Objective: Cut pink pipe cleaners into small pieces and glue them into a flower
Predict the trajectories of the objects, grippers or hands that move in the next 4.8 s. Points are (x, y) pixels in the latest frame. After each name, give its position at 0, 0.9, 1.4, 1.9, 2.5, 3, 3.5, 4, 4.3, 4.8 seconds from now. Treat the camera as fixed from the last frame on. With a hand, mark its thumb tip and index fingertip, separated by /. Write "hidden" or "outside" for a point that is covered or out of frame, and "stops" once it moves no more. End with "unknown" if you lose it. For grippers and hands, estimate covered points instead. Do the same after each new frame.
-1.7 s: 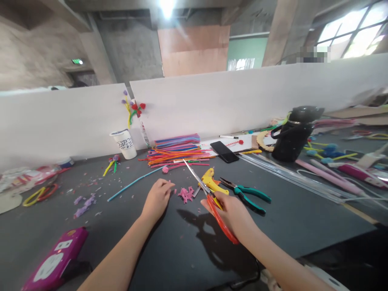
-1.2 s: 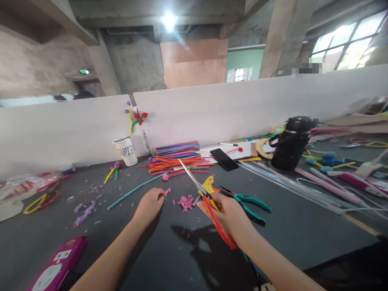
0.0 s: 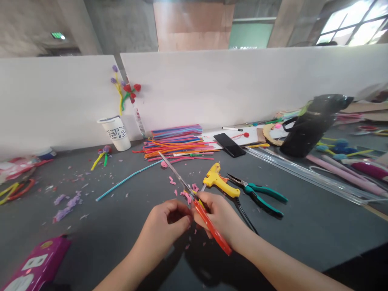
red and yellow handled scissors: (196, 202) (206, 219) (203, 217) (203, 217) (203, 217) (212, 213) (205, 203) (205, 209) (209, 223) (205, 220)
short pink pipe cleaner piece: (192, 213) (164, 191) (160, 192) (160, 191) (161, 193) (173, 198) (197, 222) (177, 199) (163, 192) (163, 193)
left hand: (189, 220)/(193, 218) (168, 197)/(168, 196) (167, 197)/(166, 198) (166, 195)/(166, 197) (166, 195)/(167, 197) (177, 201)/(178, 205) (199, 226)/(203, 228) (181, 205)/(180, 208) (168, 196)/(166, 197) (167, 197)/(167, 197)
right hand: (196, 218)/(198, 215) (199, 233)/(210, 225) (197, 230)/(209, 219) (197, 227)/(209, 220) (198, 229)/(212, 224) (201, 221)/(216, 228) (199, 220)/(202, 220) (196, 224)/(211, 223) (200, 238)/(215, 232) (199, 234)/(211, 227)

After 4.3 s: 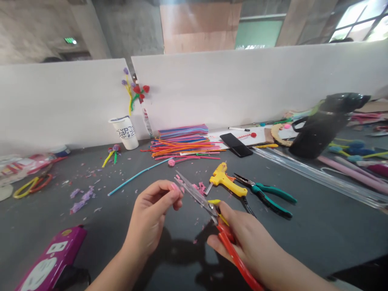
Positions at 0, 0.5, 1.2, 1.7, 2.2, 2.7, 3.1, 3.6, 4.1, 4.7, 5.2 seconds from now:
red and yellow handled scissors: (217, 219) (213, 216) (213, 217) (221, 212) (215, 203) (209, 209) (214, 214) (212, 214) (212, 215) (212, 215) (224, 201)
short pink pipe cleaner piece: (174, 187) (174, 187) (174, 189) (179, 191) (208, 227) (190, 204) (177, 187) (173, 187) (173, 187) (172, 187) (196, 205)
left hand: (178, 191)/(177, 192) (178, 191)/(177, 192) (178, 192)/(178, 194) (184, 195)/(184, 200) (210, 229)/(210, 232) (205, 227)/(210, 229) (181, 190)/(180, 193) (177, 193)/(177, 194) (178, 193)/(178, 193) (177, 192)/(179, 194) (200, 209)/(199, 213)
right hand: (209, 233)/(223, 228) (207, 230)/(219, 224) (208, 231)/(221, 229) (211, 222)/(229, 226) (207, 220)/(210, 222) (207, 222)/(217, 222) (206, 230)/(221, 226) (207, 229)/(219, 219) (207, 228)/(219, 220) (208, 228)/(222, 224) (210, 211)/(219, 217)

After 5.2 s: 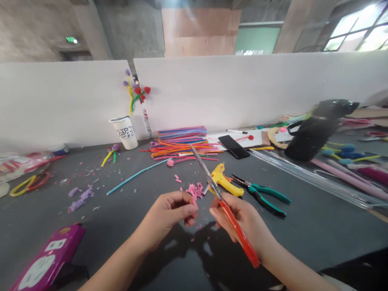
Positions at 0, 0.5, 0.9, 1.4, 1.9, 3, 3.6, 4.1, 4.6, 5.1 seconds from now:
red and yellow handled scissors: (221, 200) (208, 202) (208, 202) (210, 215) (209, 214) (213, 212) (210, 199) (211, 202) (210, 216) (209, 216)
short pink pipe cleaner piece: (194, 204) (203, 220) (199, 212) (174, 184) (172, 184) (173, 184) (203, 218) (189, 197) (173, 185) (171, 185)
left hand: (198, 207)/(196, 211) (203, 222)/(207, 222) (197, 214)/(200, 216) (175, 189)/(175, 189) (176, 189)/(175, 191) (176, 188)/(176, 190) (205, 220)/(207, 224) (192, 202)/(191, 206) (175, 189)/(176, 189) (176, 189)/(176, 192)
right hand: (208, 209)/(216, 215) (206, 220)/(210, 219) (203, 217)/(213, 217) (205, 232)/(216, 224) (202, 229)/(214, 222) (206, 222)/(224, 224) (204, 212)/(207, 215) (204, 217)/(218, 216) (204, 230)/(217, 223) (202, 229)/(215, 222)

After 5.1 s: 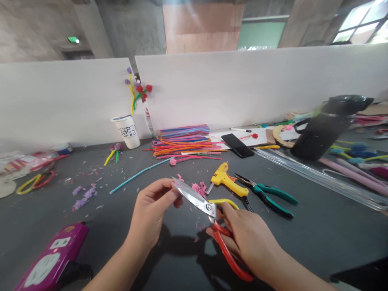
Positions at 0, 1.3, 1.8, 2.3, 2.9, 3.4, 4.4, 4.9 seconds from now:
red and yellow handled scissors: (213, 216) hidden (227, 189) (222, 193) (216, 202) (212, 206) (211, 212) (212, 212)
short pink pipe cleaner piece: (174, 185) (185, 190) hidden hidden hidden hidden hidden hidden
left hand: (179, 189)/(179, 192) (187, 194)/(186, 198) (176, 185)/(179, 188) (181, 180)/(182, 185) (184, 188)/(183, 187) (183, 187)/(182, 187) (179, 184)/(180, 184) (180, 184)/(179, 184)

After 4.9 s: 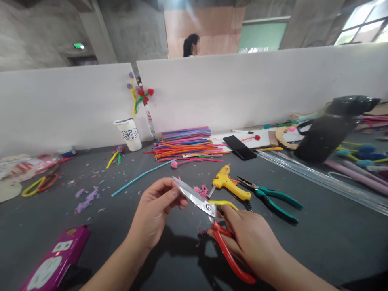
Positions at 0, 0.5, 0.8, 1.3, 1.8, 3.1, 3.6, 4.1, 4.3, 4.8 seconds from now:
red and yellow handled scissors: (213, 216) (213, 216) (219, 212) (217, 203) (216, 204) (215, 217) (215, 217) (222, 211) (220, 203) (214, 206)
short pink pipe cleaner piece: (176, 184) (175, 184) (179, 186) (210, 224) (194, 200) (177, 185) (176, 185) (198, 202) (206, 217) (210, 225)
left hand: (181, 187)/(180, 188) (180, 188)/(180, 187) (184, 190)/(184, 193) (211, 225)/(212, 230) (199, 206)/(200, 209) (181, 189)/(182, 191) (180, 189)/(181, 190) (200, 204)/(200, 210) (209, 221)/(209, 228) (209, 224)/(213, 226)
right hand: (207, 229)/(221, 222) (209, 228)/(223, 224) (213, 220)/(226, 223) (210, 220)/(215, 223) (208, 219)/(221, 221) (210, 225)/(221, 221) (208, 227)/(223, 224) (212, 220)/(222, 226) (211, 216)/(212, 218) (214, 224)/(216, 224)

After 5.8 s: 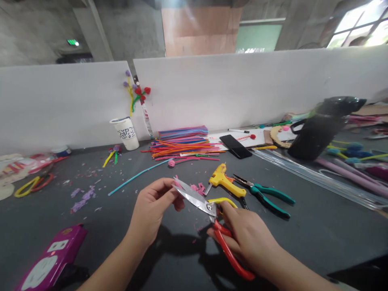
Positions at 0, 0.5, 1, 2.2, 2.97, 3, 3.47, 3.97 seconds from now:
red and yellow handled scissors: (214, 215) (213, 214) (214, 215) (215, 204) (215, 210) (215, 211) (214, 215) (213, 214)
short pink pipe cleaner piece: (177, 184) (176, 184) (175, 185) (209, 229) (176, 184) stops
left hand: (180, 188)/(181, 189) (178, 189)/(181, 190) (180, 188)/(182, 190) (209, 228)/(211, 231) (181, 186)/(181, 190) (180, 186)/(180, 190) (179, 189)/(180, 193) (181, 189)/(181, 195)

